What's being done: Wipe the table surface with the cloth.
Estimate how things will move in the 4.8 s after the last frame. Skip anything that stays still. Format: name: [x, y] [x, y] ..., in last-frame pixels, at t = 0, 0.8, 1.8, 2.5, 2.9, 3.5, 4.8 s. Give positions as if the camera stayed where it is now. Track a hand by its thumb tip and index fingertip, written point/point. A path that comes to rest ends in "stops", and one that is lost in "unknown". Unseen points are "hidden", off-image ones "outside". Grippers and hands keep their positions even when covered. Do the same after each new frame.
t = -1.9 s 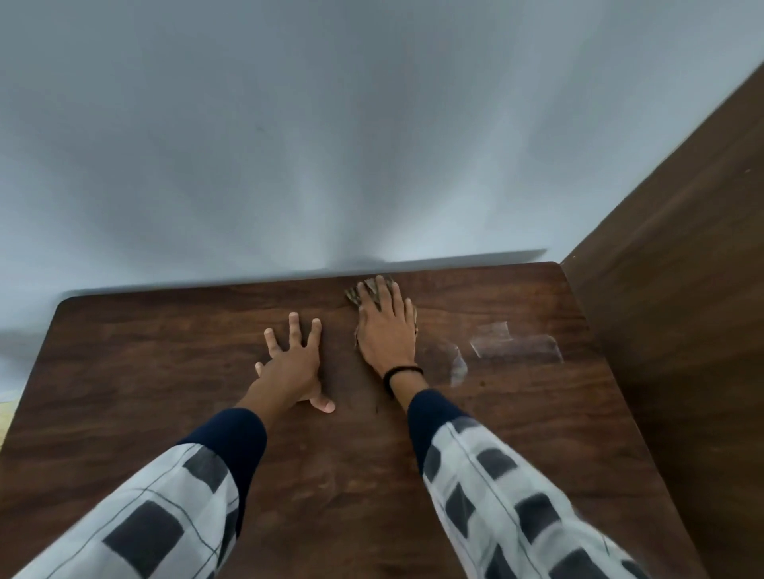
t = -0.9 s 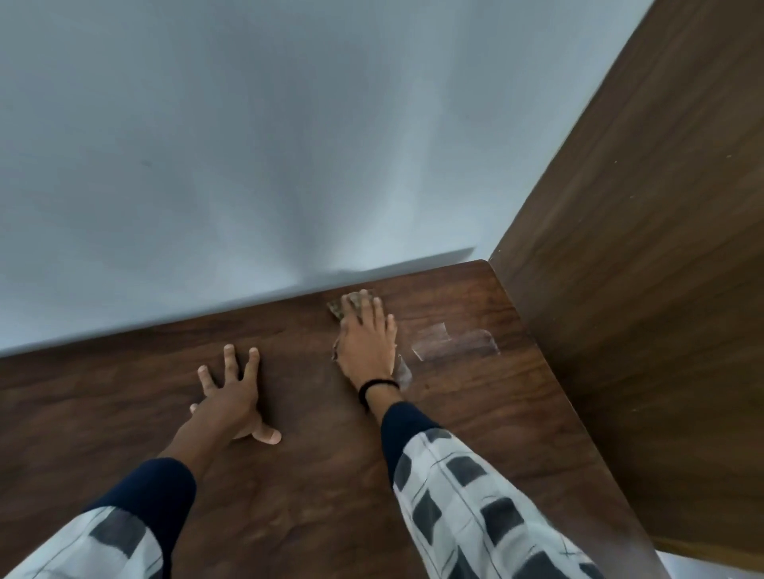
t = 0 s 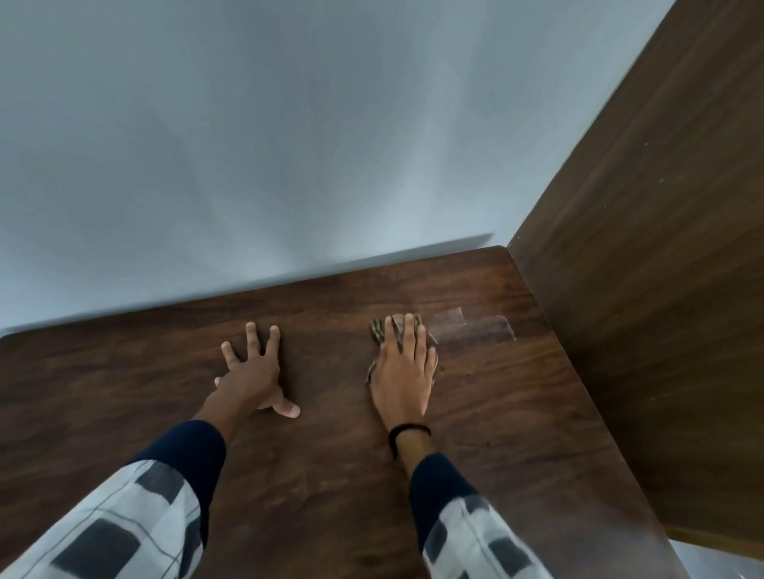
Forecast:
green checkered cloth: [398, 335] [422, 370] [415, 481] [481, 513] [466, 551] [522, 572] [532, 498]
left hand: [296, 419]/[275, 329] [298, 419]/[273, 331] [296, 418]/[271, 328] [294, 421]/[266, 343] [406, 562]/[366, 444] [401, 578]/[368, 452] [401, 576]/[368, 449]
right hand: [388, 350]/[395, 318] [418, 387]/[420, 351] [402, 513]/[404, 462] [470, 535]/[473, 489] outside/[447, 530] outside/[508, 546] [528, 519]/[518, 474]

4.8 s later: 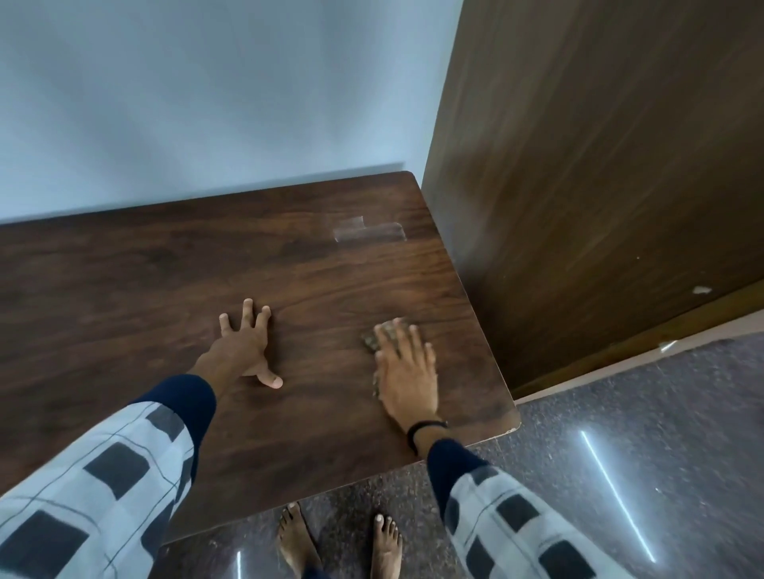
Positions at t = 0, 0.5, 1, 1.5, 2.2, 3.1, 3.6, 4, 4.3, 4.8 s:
green checkered cloth: [392, 344] [398, 321] [391, 286] [358, 269] [337, 216] [348, 182] [363, 188] [379, 191] [342, 201] [371, 179]
left hand: [277, 391]/[263, 309] [276, 391]/[263, 308] [277, 391]/[262, 309] [279, 387]/[265, 307] [277, 384]/[264, 306] [282, 281]/[265, 218] stops
right hand: [386, 358]/[383, 327] [390, 332]/[391, 304] [384, 298]/[389, 272] [348, 281]/[354, 258] [334, 220]/[334, 202] [343, 186]/[345, 170] [357, 194]/[363, 176] [374, 195]/[378, 178] [337, 208]/[337, 188] [365, 180]/[366, 166]

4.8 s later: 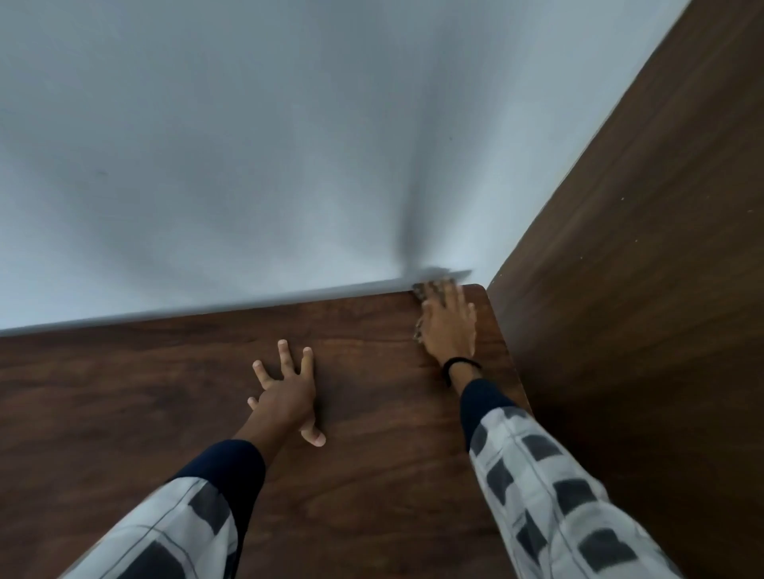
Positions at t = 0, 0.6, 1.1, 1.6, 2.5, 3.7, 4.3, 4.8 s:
green checkered cloth: [437, 301] [475, 334] [458, 374] [439, 401] [419, 463] [517, 486] [546, 526] [558, 562]
left hand: [319, 450]/[307, 350] [319, 451]/[307, 351] [320, 449]/[307, 349] [321, 448]/[305, 350] [320, 449]/[306, 349] [318, 453]/[308, 362] [383, 544]/[358, 429] [383, 546]/[360, 431]
right hand: [431, 303]/[432, 281] [469, 341]/[478, 317] [446, 387]/[452, 356] [428, 416]/[433, 382] [408, 484]/[409, 442] [507, 497]/[517, 460] [535, 539]/[543, 497] [546, 576]/[556, 529]

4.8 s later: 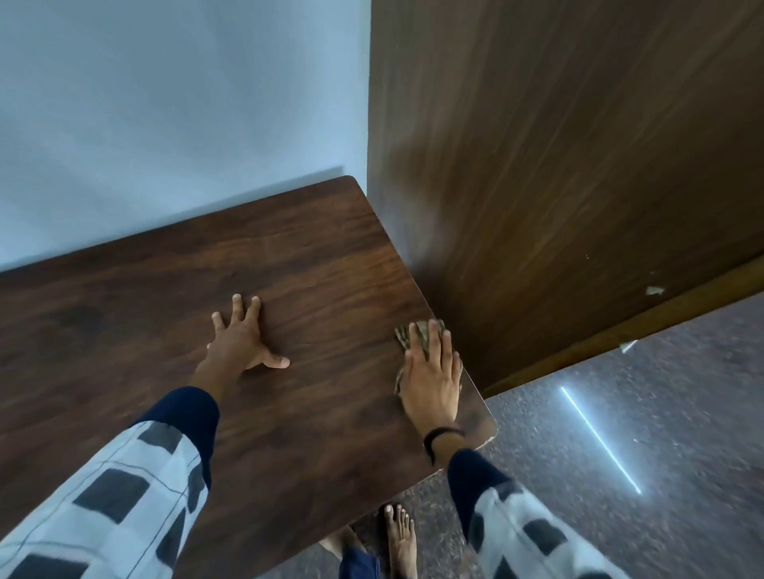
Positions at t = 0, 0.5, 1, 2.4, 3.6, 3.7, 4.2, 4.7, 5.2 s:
green checkered cloth: [421, 344] [409, 350] [407, 354] [433, 384] [343, 391] [382, 355] [366, 384] [332, 448] [317, 494]
right hand: [413, 355]/[418, 324] [401, 367]/[405, 334] [398, 371]/[405, 338] [426, 397]/[431, 367] [339, 407]/[330, 375] [375, 375]/[375, 341] [359, 406]/[360, 371] [337, 472]/[315, 441] [321, 522]/[296, 490]

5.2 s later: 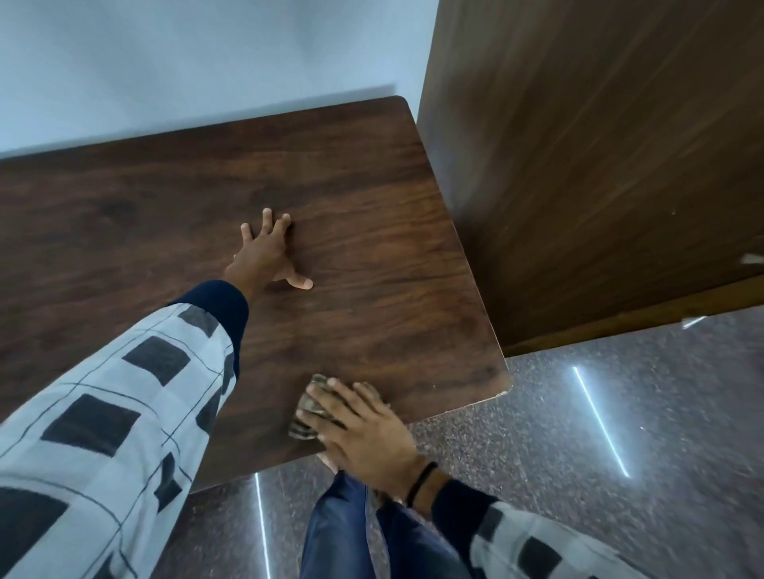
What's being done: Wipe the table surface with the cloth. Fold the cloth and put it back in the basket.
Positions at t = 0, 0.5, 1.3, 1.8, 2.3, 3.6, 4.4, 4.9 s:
green checkered cloth: [325, 412] [428, 356] [436, 224] [385, 331] [447, 363] [399, 384] [269, 216] [122, 37]
left hand: [307, 295]/[287, 219] [309, 293]/[285, 218] [307, 294]/[286, 219] [307, 295]/[284, 218] [308, 292]/[284, 219] [215, 362]/[206, 281] [213, 233]/[213, 131] outside
right hand: [325, 437]/[306, 405] [413, 372]/[422, 342] [431, 233]/[437, 213] [375, 352]/[377, 321] [431, 373]/[449, 348] [397, 402]/[396, 371] [225, 193]/[243, 183] [125, 38]/[131, 18]

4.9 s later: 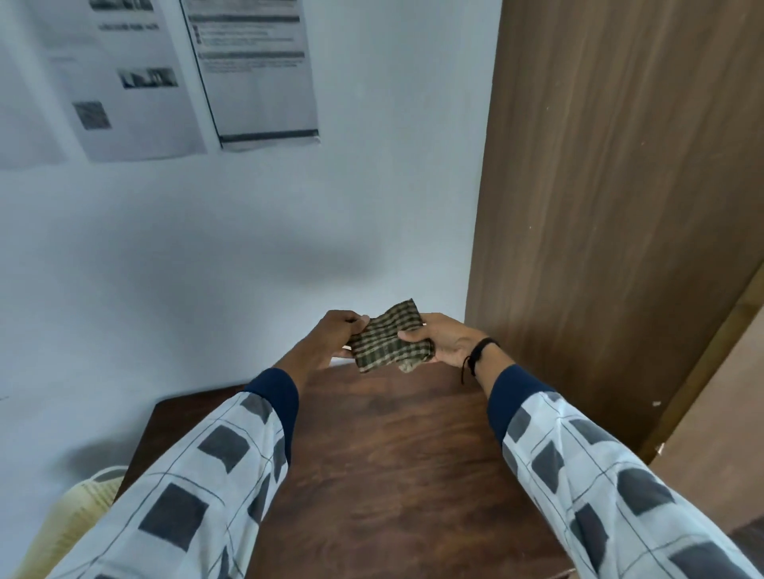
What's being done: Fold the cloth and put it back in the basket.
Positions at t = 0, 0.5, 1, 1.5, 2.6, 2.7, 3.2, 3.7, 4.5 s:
green checkered cloth: [390, 338] [310, 248] [94, 258] [54, 280] [80, 219] [72, 225] [50, 304] [62, 317] [25, 220]
left hand: [371, 319]/[371, 329] [302, 252]/[296, 247] [84, 251]/[92, 240] outside/[21, 266] [29, 230]/[48, 191] [21, 239]/[50, 212] [36, 292]/[34, 304] [54, 283]/[50, 308] outside
right hand: [397, 339]/[391, 333] [325, 223]/[316, 230] [95, 272]/[112, 205] [71, 256]/[51, 254] [95, 194]/[84, 188] [84, 193]/[88, 203] [66, 294]/[57, 267] [87, 287]/[86, 304] [57, 229]/[78, 169]

